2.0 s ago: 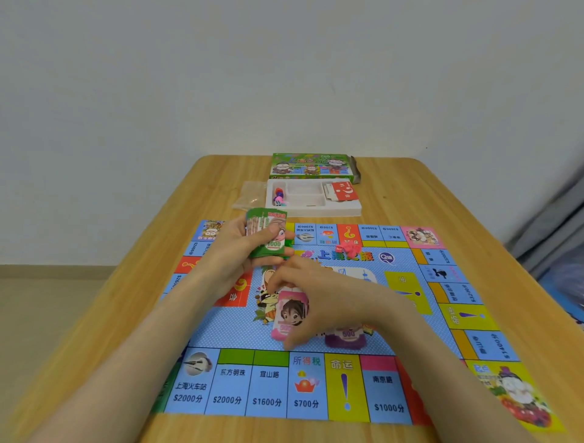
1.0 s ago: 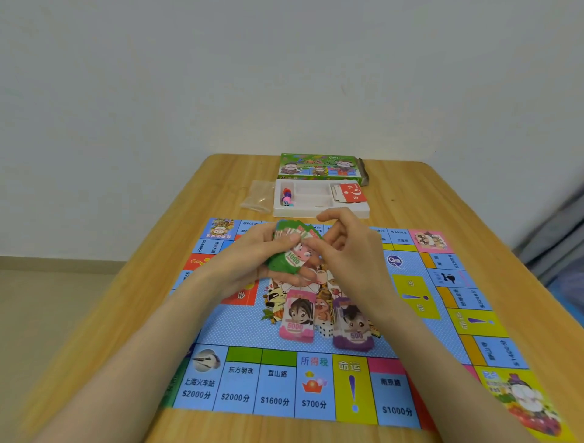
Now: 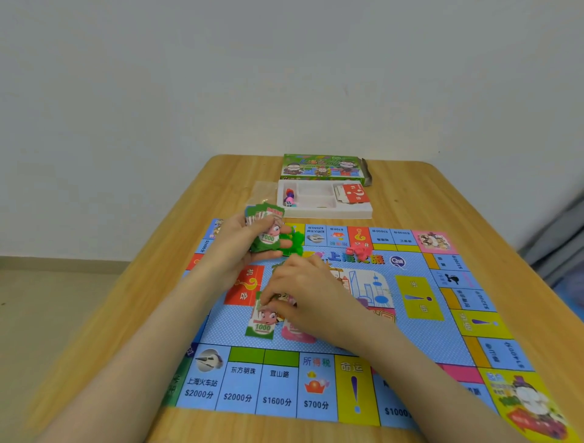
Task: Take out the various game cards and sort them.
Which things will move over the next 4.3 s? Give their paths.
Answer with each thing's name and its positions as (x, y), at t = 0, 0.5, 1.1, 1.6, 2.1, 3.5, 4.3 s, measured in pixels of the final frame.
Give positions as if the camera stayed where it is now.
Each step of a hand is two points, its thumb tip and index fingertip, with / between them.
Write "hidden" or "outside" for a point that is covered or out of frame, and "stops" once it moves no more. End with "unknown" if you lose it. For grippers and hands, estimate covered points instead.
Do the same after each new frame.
stack of green play-money cards: (265, 227) (266, 228) (281, 243) (281, 238) (268, 226) (284, 242) (271, 226)
green 1000 money card: hidden hidden (289, 248) (295, 246) (258, 310) (258, 313) hidden
green 1000 money card: hidden hidden hidden hidden (270, 227) (300, 244) (258, 307)
left hand: (275, 216)/(282, 218) (277, 218)/(283, 218) (303, 240)/(306, 237) (298, 219)/(306, 236) (269, 205)/(282, 217) (301, 239)/(308, 235) (285, 217)/(291, 216)
right hand: (260, 298)/(255, 301) (258, 303)/(247, 295) (301, 230)/(314, 235) (307, 234)/(309, 229) (272, 285)/(259, 291) (307, 232)/(313, 233) (258, 294)/(256, 294)

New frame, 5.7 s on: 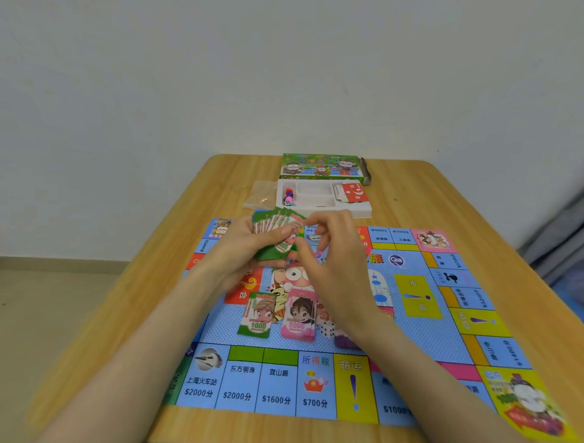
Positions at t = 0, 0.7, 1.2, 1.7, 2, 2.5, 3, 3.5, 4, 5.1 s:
stack of green play-money cards: (276, 234) (274, 233) (264, 227) (267, 229) (265, 227) (267, 227) (287, 247) (285, 244) (268, 227) (269, 229)
green 1000 money card: (288, 235) (305, 236) (258, 298) (260, 312) (261, 313) (260, 318) (260, 318) (260, 318) (260, 318) hidden
green 1000 money card: hidden hidden (266, 228) (269, 230) (267, 228) (267, 228) (297, 249) (307, 240) (260, 281) (260, 319)
left hand: (294, 232)/(296, 226) (283, 212)/(296, 226) (268, 205)/(283, 216) (272, 206)/(287, 218) (269, 204)/(285, 216) (266, 202)/(288, 216) (303, 246)/(313, 237) (304, 240)/(313, 235) (283, 222)/(288, 221) (283, 221)/(288, 220)
right hand: (298, 235)/(303, 227) (313, 226)/(307, 218) (265, 278)/(257, 282) (251, 306)/(252, 291) (244, 330)/(254, 288) (261, 262)/(268, 268) (301, 233)/(310, 222) (319, 224)/(323, 226) (264, 274)/(257, 273) (235, 340)/(236, 296)

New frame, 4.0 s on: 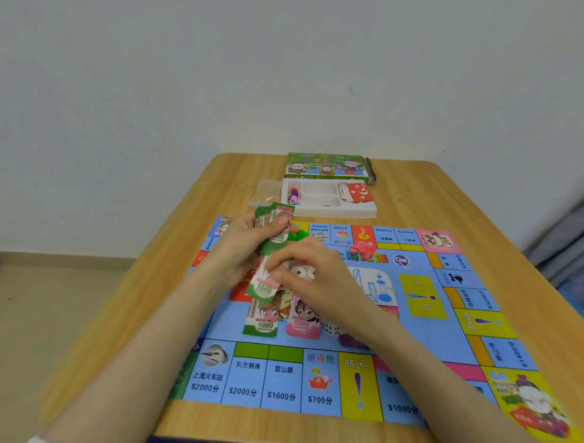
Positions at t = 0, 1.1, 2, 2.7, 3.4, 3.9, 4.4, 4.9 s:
stack of green play-money cards: (274, 226) (275, 227) (290, 244) (272, 230) (272, 230) (277, 226) (291, 244) (287, 235)
green 1000 money card: (266, 279) (266, 315) (266, 317) hidden hidden hidden hidden hidden
green 1000 money card: (281, 226) (280, 227) (303, 244) (265, 304) (265, 316) stops
green 1000 money card: hidden hidden hidden (277, 231) (277, 231) (281, 226) (312, 245) (327, 223)
left hand: (289, 221)/(294, 219) (289, 219)/(294, 218) (308, 232)/(320, 235) (286, 212)/(292, 219) (286, 212)/(293, 219) (289, 226)/(299, 217) (311, 249)/(317, 238) (303, 234)/(307, 228)
right hand: (270, 271)/(263, 270) (241, 336)/(242, 293) (318, 227)/(307, 223) (266, 279)/(263, 274) (247, 335)/(249, 291) (281, 243)/(283, 259) (311, 231)/(316, 225) (346, 211)/(348, 215)

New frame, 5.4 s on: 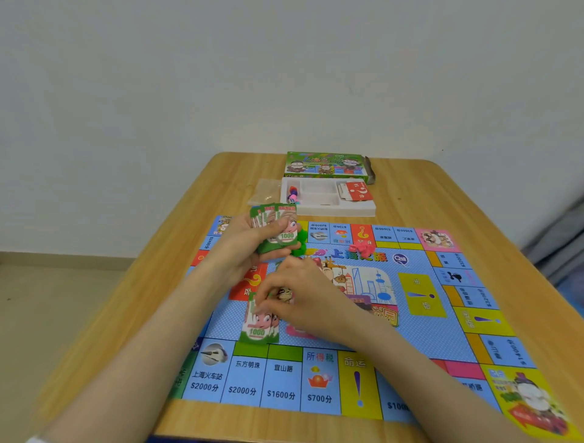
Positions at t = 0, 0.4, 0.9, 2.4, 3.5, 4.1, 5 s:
stack of green play-money cards: (275, 227) (276, 227) (275, 227) (274, 223) (282, 221) (294, 238) (284, 230)
green 1000 money card: (286, 226) (286, 225) (289, 227) (261, 314) (263, 323) (263, 323) hidden
green 1000 money card: hidden hidden hidden hidden (290, 219) (319, 237) (260, 323)
left hand: (291, 221)/(296, 216) (291, 221)/(294, 215) (295, 224)/(295, 218) (277, 213)/(295, 216) (291, 221)/(301, 217) (305, 225)/(313, 233) (290, 218)/(300, 223)
right hand: (252, 305)/(254, 307) (249, 333)/(247, 297) (277, 248)/(285, 251) (254, 309)/(257, 302) (264, 262)/(277, 272) (325, 224)/(327, 217) (252, 311)/(249, 305)

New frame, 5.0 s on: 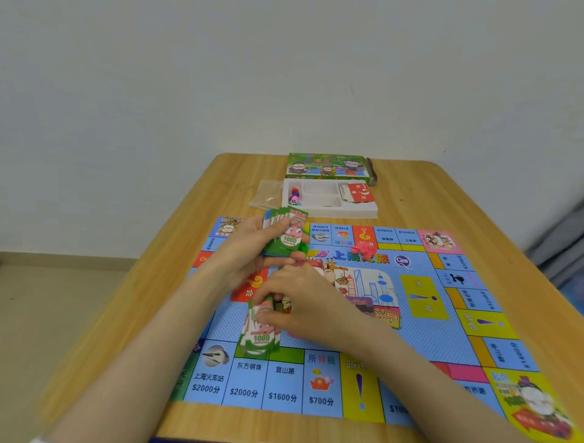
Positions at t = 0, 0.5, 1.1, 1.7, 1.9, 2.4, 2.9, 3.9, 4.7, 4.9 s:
stack of green play-money cards: (286, 231) (285, 231) (285, 231) (286, 232) (285, 232) (286, 232) (285, 230) (276, 223) stops
left hand: (292, 219)/(302, 224) (292, 218)/(301, 223) (293, 218)/(303, 222) (294, 220)/(302, 224) (293, 220)/(303, 223) (294, 219)/(303, 223) (292, 217)/(302, 220) (282, 211)/(294, 215) stops
right hand: (254, 312)/(251, 306) (243, 360)/(239, 297) (241, 355)/(221, 317) (238, 353)/(240, 315) (235, 353)/(231, 312) (239, 346)/(249, 318) (278, 334)/(243, 289) (237, 340)/(243, 285) (245, 350)/(213, 306) (283, 308)/(227, 292)

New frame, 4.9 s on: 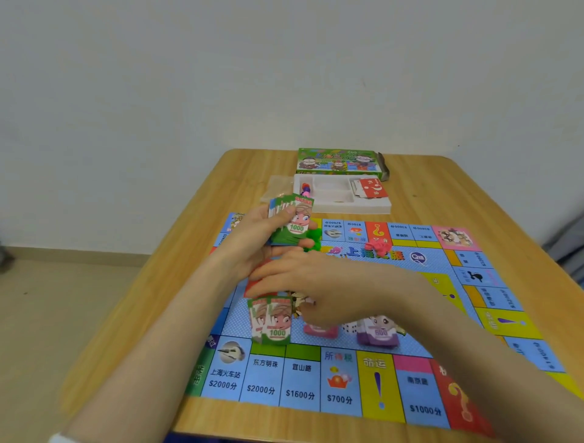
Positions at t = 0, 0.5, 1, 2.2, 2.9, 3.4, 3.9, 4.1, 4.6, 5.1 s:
stack of green play-money cards: (291, 219) (290, 218) (290, 218) (280, 217) (279, 217) (283, 216) (302, 236) (302, 233) (297, 226) (288, 208)
green 1000 money card: (299, 219) (297, 218) (298, 218) (272, 320) (272, 323) stops
green 1000 money card: hidden hidden hidden (285, 215) (286, 215) (289, 215) (320, 234) (324, 229) (337, 216) (273, 292)
left hand: (297, 206)/(308, 210) (297, 204)/(307, 209) (296, 205)/(307, 209) (291, 200)/(296, 210) (290, 200)/(297, 209) (295, 203)/(304, 209) (321, 240)/(330, 229) (320, 228)/(326, 224) (313, 222)/(317, 214) (301, 215)/(301, 210)
right hand: (299, 305)/(242, 288) (283, 313)/(249, 312) (282, 314)/(243, 316) (261, 301)/(264, 297) (254, 351)/(245, 295) (289, 231)/(296, 242) (321, 219)/(328, 221) (329, 208)/(333, 212) (345, 200)/(339, 207) (268, 273)/(267, 255)

